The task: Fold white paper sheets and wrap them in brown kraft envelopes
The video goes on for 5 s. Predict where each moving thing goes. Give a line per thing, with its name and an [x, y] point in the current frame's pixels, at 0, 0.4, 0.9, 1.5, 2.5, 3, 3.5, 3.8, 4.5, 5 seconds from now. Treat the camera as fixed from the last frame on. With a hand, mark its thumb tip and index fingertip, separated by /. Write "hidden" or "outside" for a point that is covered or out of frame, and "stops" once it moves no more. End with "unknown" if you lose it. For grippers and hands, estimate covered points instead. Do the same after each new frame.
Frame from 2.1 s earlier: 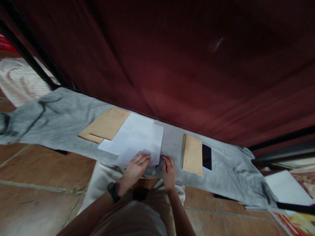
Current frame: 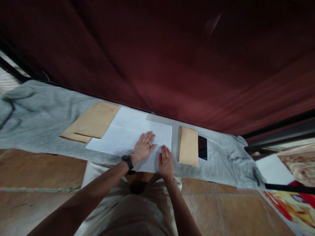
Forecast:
left hand: [155, 146]/[155, 136] [154, 146]/[155, 137] [155, 146]/[157, 138] [154, 134]/[154, 126] [148, 171]/[155, 161] [146, 161]/[155, 157] [147, 164]/[155, 156] [147, 164]/[155, 157] [148, 165]/[155, 157] [153, 157]/[158, 149]
right hand: [161, 156]/[161, 147] [158, 141]/[157, 135] [160, 141]/[162, 133] [160, 140]/[162, 133] [160, 140]/[162, 134] [159, 148]/[160, 140] [158, 153]/[158, 145] [159, 161]/[159, 151] [158, 169]/[157, 157] [159, 168]/[158, 157]

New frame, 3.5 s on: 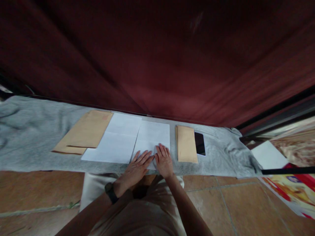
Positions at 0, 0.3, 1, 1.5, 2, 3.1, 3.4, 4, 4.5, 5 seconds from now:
white paper sheet: [153, 143] [153, 143] [153, 143] [154, 145] [153, 145] [153, 150] stops
left hand: [147, 167]/[153, 158] [146, 167]/[154, 159] [147, 168]/[154, 159] [152, 160]/[156, 151] [147, 151]/[149, 142] [122, 170]/[141, 163] [125, 167]/[143, 163] [131, 163]/[139, 163] [158, 148]/[161, 142] [156, 137]/[154, 129]
right hand: [156, 155]/[156, 147] [158, 162]/[157, 153] [158, 171]/[155, 159] [159, 170]/[156, 159] [161, 170]/[158, 159] [170, 178]/[161, 168] [169, 179]/[162, 168] [171, 172]/[162, 163] [170, 175]/[162, 162] [167, 175]/[161, 161]

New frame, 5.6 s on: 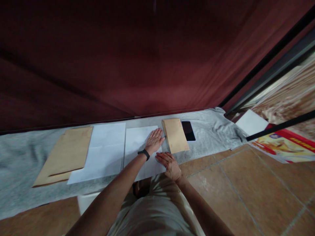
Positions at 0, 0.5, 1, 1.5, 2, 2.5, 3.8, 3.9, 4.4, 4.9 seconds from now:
left hand: [163, 139]/[162, 131] [151, 161]/[153, 151] [130, 183]/[138, 173] [125, 172]/[126, 172] [125, 159]/[126, 162] [126, 158]/[125, 162] [126, 151]/[125, 156] [125, 151]/[125, 155] stops
right hand: [163, 171]/[155, 159] [164, 170]/[155, 159] [164, 169]/[156, 159] [162, 162]/[160, 164] [160, 153]/[160, 156] [160, 150]/[161, 151] [160, 145]/[160, 146] [160, 145]/[160, 145] [159, 148]/[160, 145] [159, 148]/[160, 143]

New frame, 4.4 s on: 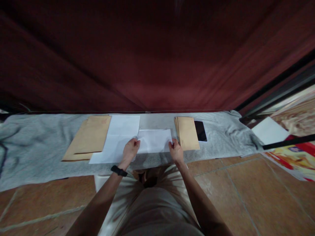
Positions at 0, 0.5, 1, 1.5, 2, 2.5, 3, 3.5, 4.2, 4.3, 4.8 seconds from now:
left hand: [138, 142]/[138, 144] [139, 141]/[138, 143] [139, 141]/[138, 143] [139, 141]/[137, 142] [154, 143]/[154, 135] [154, 145]/[155, 135] [153, 145]/[154, 135] [154, 142]/[153, 134] [160, 139]/[156, 131] [156, 138]/[152, 130] [150, 140]/[145, 132]
right hand: [170, 143]/[171, 141] [170, 143]/[171, 138] [167, 143]/[167, 137] [159, 147]/[160, 139] [160, 147]/[160, 139] [156, 141]/[156, 134] [153, 136]/[151, 132] [161, 140]/[164, 132] [163, 142]/[165, 134] stops

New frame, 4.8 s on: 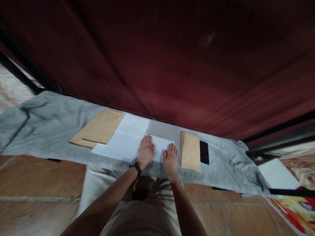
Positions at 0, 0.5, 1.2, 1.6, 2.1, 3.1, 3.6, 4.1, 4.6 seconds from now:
left hand: [154, 146]/[151, 137] [156, 152]/[158, 144] [155, 152]/[155, 143] [151, 153]/[148, 143] [161, 151]/[161, 141] [155, 149]/[156, 141] stops
right hand: [165, 152]/[171, 145] [161, 149]/[163, 141] [160, 154]/[163, 145] [164, 159]/[169, 150] [166, 160]/[171, 151] [161, 148]/[164, 141] [167, 158]/[171, 150] [166, 166]/[173, 157] [157, 167]/[161, 157]

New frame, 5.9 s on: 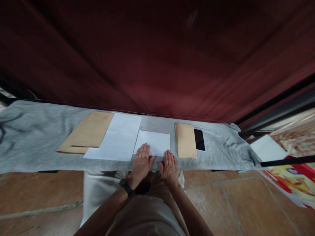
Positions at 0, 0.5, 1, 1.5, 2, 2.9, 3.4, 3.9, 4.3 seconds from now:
white paper sheet: [153, 144] [153, 143] [153, 143] [154, 136] [157, 144] [156, 146] stops
left hand: [152, 157]/[149, 147] [144, 158]/[142, 149] [140, 148]/[138, 144] [153, 147]/[154, 141] [145, 151]/[141, 140] [157, 154]/[159, 146] [158, 145]/[158, 137] [152, 146]/[151, 137] [147, 149]/[147, 139]
right hand: [161, 164]/[166, 153] [160, 164]/[166, 153] [161, 164]/[166, 153] [156, 150]/[156, 143] [162, 149]/[152, 150] [159, 156]/[158, 147] [160, 156]/[159, 147] [161, 156]/[160, 147] [150, 147]/[151, 140]

